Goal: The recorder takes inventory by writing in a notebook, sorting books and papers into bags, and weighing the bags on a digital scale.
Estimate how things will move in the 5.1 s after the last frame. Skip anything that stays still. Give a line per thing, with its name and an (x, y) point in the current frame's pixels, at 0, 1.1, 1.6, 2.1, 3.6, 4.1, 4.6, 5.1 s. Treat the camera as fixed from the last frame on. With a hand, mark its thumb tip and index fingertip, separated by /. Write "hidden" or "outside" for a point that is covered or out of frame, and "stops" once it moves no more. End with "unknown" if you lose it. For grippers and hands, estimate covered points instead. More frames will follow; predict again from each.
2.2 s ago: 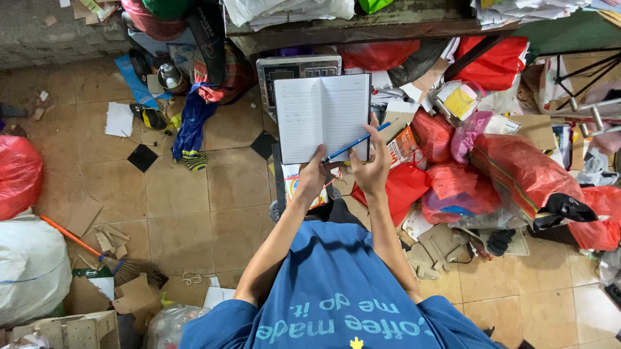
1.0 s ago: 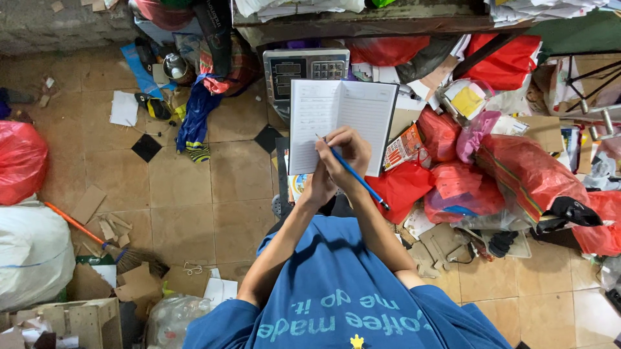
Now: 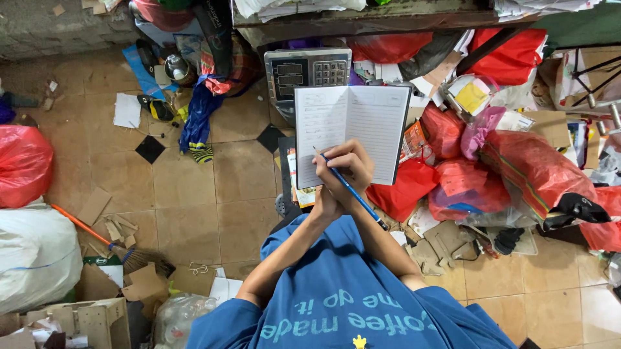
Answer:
black pocket notebook: (349, 134) (345, 132) (341, 134) (344, 134) (343, 136) (338, 126) (347, 120) (343, 117)
blue pencil: (350, 189) (342, 182) (340, 184) (341, 184) (362, 187) (409, 168) (405, 168) (431, 209)
left hand: (327, 162)/(337, 152) (323, 164)/(335, 151) (303, 157)/(305, 157) (321, 167)/(336, 154) (323, 165)/(337, 154) (318, 156)/(340, 137) (332, 155)/(329, 133) (331, 150)/(328, 131)
right hand: (317, 158)/(330, 163) (307, 155)/(320, 158) (303, 158)/(317, 161) (305, 157)/(319, 160) (327, 155)/(338, 162) (369, 137)/(397, 141) (377, 132)/(411, 141) (446, 191)/(427, 164)

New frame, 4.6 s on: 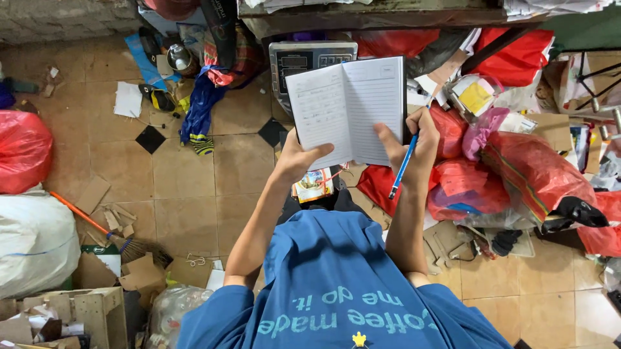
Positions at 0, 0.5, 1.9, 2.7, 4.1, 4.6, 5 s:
black pocket notebook: (347, 112) (343, 110) (349, 126) (351, 127) stops
blue pencil: (406, 161) (432, 202) (379, 162) (384, 169) (392, 174) stops
left hand: (332, 148)/(329, 126) (331, 143)/(327, 123) (337, 160)/(336, 139) (337, 162)/(337, 141) (340, 167)/(340, 144) stops
right hand: (377, 124)/(412, 134) (447, 183)/(428, 156) (330, 143)/(345, 148) (332, 146)/(348, 152) (342, 147)/(357, 156) stops

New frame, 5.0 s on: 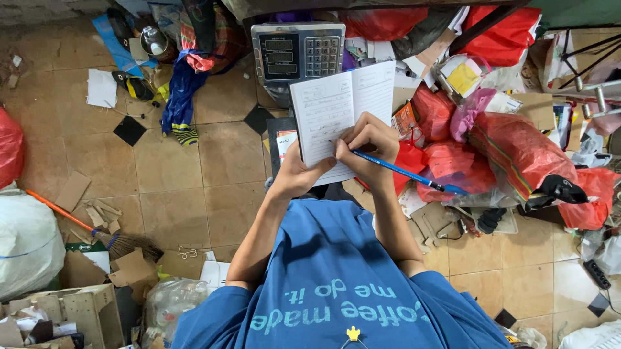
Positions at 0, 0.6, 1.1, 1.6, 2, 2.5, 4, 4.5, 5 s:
blue pencil: (388, 167) (387, 168) (398, 169) (394, 166) (393, 166) (389, 166) (402, 163) (392, 168) (390, 165)
left hand: (335, 161)/(333, 138) (333, 162)/(332, 142) (332, 164)/(332, 138) (329, 163)/(330, 139) (327, 162)/(328, 138) (326, 163)/(327, 139) (321, 161)/(318, 133) stops
right hand: (339, 138)/(354, 147) (338, 141)/(356, 149) (347, 142)/(364, 150) (341, 142)/(356, 147) (341, 141)/(357, 149) (338, 140)/(356, 149) (350, 136)/(367, 144) (341, 143)/(356, 148) (338, 140)/(354, 145)

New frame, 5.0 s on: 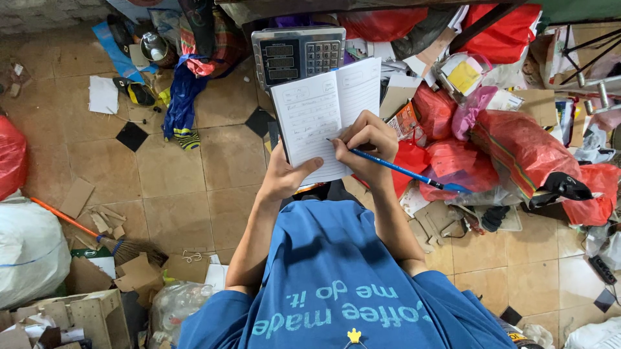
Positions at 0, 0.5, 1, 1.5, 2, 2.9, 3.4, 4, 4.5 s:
blue pencil: (386, 165) (383, 164) (386, 163) (388, 165) (395, 159) (398, 158) stops

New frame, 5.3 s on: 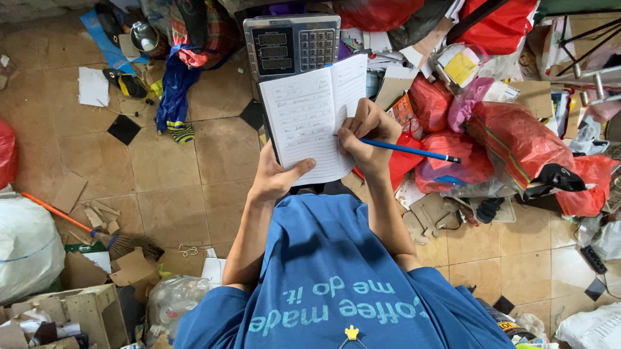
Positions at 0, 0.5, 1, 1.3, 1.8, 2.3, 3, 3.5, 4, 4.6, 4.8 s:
black pocket notebook: (319, 119) (316, 120) (335, 126) (318, 126) (304, 126) (291, 138) (292, 139) (303, 132) (303, 136) (286, 168) (273, 169)
blue pencil: (398, 148) (404, 139) (427, 138) (407, 125) (395, 115) (349, 140) (311, 135) (307, 122) (306, 120) (299, 140) hidden
left hand: (312, 162)/(307, 132) (312, 162)/(308, 132) (318, 162)/(316, 133) (302, 158)/(299, 128) (273, 138)/(275, 106) (287, 106)/(295, 88) (284, 117)/(294, 98) (287, 125)/(300, 112) (280, 125)/(294, 112) (287, 131)/(299, 121) (296, 131)/(298, 120)
right hand: (342, 128)/(363, 138) (338, 129)/(360, 138) (415, 113)/(418, 111) (364, 109)/(382, 101) (347, 93)/(375, 93) (337, 110)/(361, 112) (316, 109)/(294, 79) (305, 158)/(297, 134) (308, 160)/(305, 136) (331, 122)/(328, 107) (313, 130)/(308, 115)

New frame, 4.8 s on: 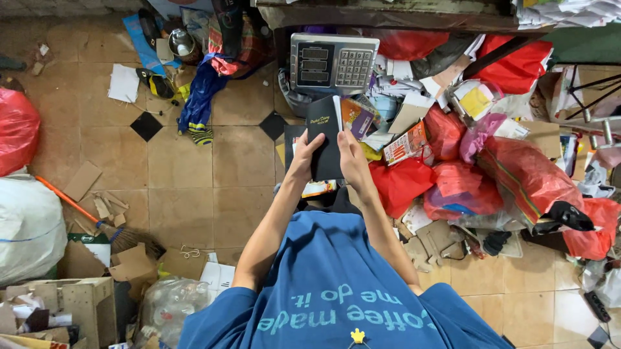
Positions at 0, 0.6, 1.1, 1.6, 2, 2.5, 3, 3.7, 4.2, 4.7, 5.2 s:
black pocket notebook: (325, 138) (262, 112) (401, 102) (549, 28) outside outside outside hidden hidden hidden hidden
bundle of books tied with red string: (318, 187) (318, 187) (318, 187) (318, 187) (318, 187) (318, 187) (318, 187) (318, 187) (330, 144) (314, 164) (343, 190)
left hand: (323, 135)/(326, 126) (313, 120)/(311, 111) (368, 114)/(362, 108) (406, 105)/(398, 95) (383, 122)/(381, 116) (368, 145)/(367, 139) (344, 150)/(345, 145) (305, 184)/(306, 181) (318, 179)/(313, 158) (298, 193)/(295, 185) (317, 213)/(321, 209)
right hand: (342, 134)/(337, 120) (314, 147)/(321, 138) (365, 156)/(370, 148) (425, 97)/(427, 95) (436, 35)/(439, 32) (423, 42)/(413, 45) (374, 161)/(370, 158) (325, 196)/(327, 192) (321, 206)/(324, 201) (318, 218)/(319, 213) (332, 212)/(336, 202)

